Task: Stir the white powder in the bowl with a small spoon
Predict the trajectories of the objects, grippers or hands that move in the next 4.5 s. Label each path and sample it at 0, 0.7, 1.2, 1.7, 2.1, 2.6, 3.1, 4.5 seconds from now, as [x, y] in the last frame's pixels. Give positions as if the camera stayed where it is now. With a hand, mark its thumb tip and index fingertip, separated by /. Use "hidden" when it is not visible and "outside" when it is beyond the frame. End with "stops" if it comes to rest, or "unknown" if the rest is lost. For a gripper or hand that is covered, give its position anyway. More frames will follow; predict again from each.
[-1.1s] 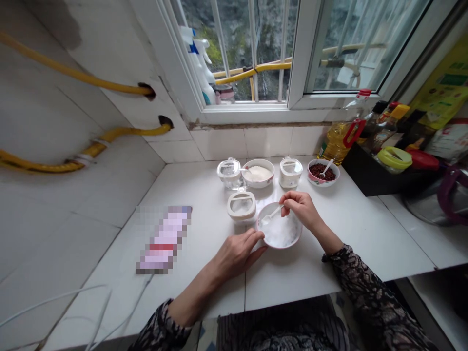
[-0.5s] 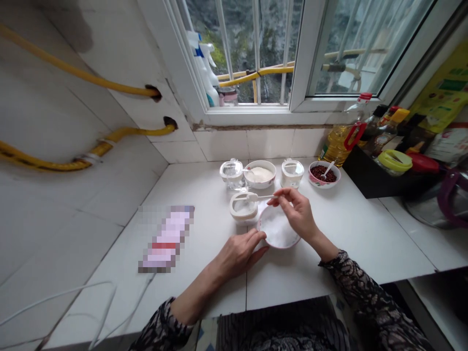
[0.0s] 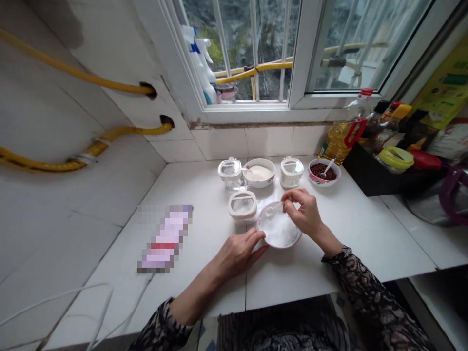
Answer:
small white plastic spoon: [276, 208] [274, 214] [273, 216] [275, 212] [258, 198] [277, 206] [276, 211] [272, 204]
right hand: [286, 201]/[281, 205] [285, 204]/[279, 208] [282, 207]/[280, 215] [288, 201]/[284, 202] [275, 199]/[270, 198] [288, 199]/[282, 202] [284, 204]/[278, 209] [285, 197]/[280, 197]

